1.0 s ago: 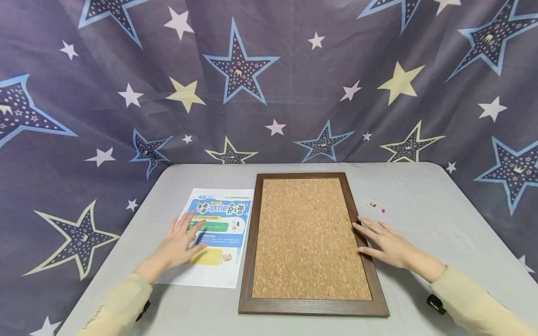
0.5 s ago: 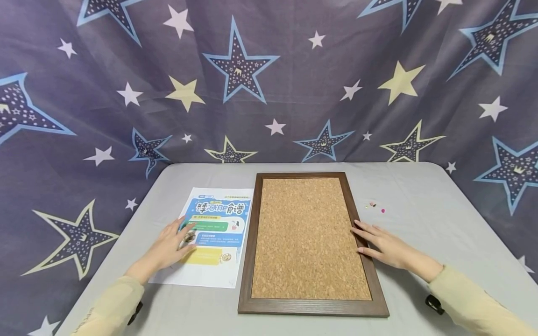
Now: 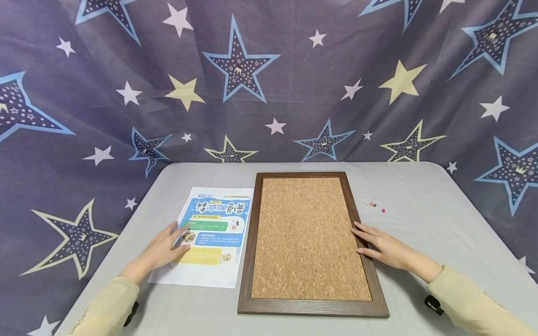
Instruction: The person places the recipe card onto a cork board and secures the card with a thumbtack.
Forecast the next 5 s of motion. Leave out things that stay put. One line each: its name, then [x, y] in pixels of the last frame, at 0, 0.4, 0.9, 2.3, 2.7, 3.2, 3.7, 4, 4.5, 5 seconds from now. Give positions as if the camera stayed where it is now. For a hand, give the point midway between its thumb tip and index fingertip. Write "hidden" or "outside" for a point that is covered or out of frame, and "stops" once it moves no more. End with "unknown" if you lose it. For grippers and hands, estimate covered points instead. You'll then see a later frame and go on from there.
colorful printed recipe card: [208, 231] [208, 231] [209, 231] [203, 223] [218, 222] [242, 220] [265, 217] [280, 219] [299, 222] [308, 228]
left hand: [185, 235] [182, 237] [179, 238] [165, 232] [181, 229] [200, 227] [221, 226] [236, 227] [255, 230] [263, 234]

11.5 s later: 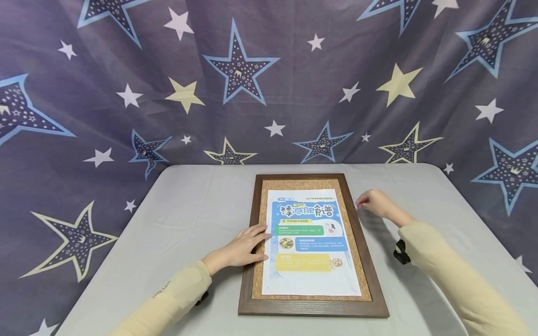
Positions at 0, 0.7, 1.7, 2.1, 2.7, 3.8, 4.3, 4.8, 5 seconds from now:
pink thumbtack: [358, 205] [319, 198] [283, 200] [277, 199] [274, 200] stops
right hand: [352, 205] [313, 198] [275, 199] [270, 197] stops

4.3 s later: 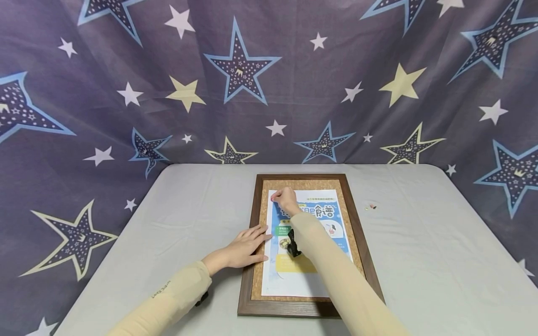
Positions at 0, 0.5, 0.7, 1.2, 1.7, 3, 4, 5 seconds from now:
right hand: [267, 198] [267, 197] [268, 197] [268, 197] [268, 196] [293, 198] [333, 196] [364, 201]

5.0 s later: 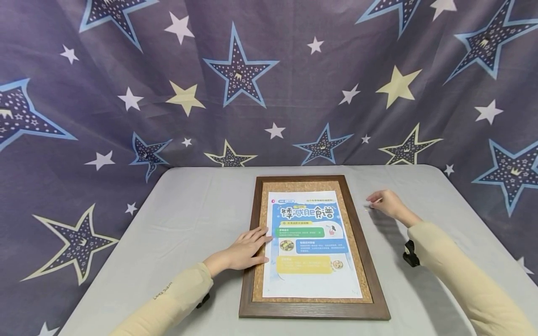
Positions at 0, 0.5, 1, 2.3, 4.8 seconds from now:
brown thumbtack: [372, 206] [372, 207] [372, 207] [371, 207] [336, 199]
right hand: [363, 201] [367, 207] [367, 209] [367, 209] [331, 199]

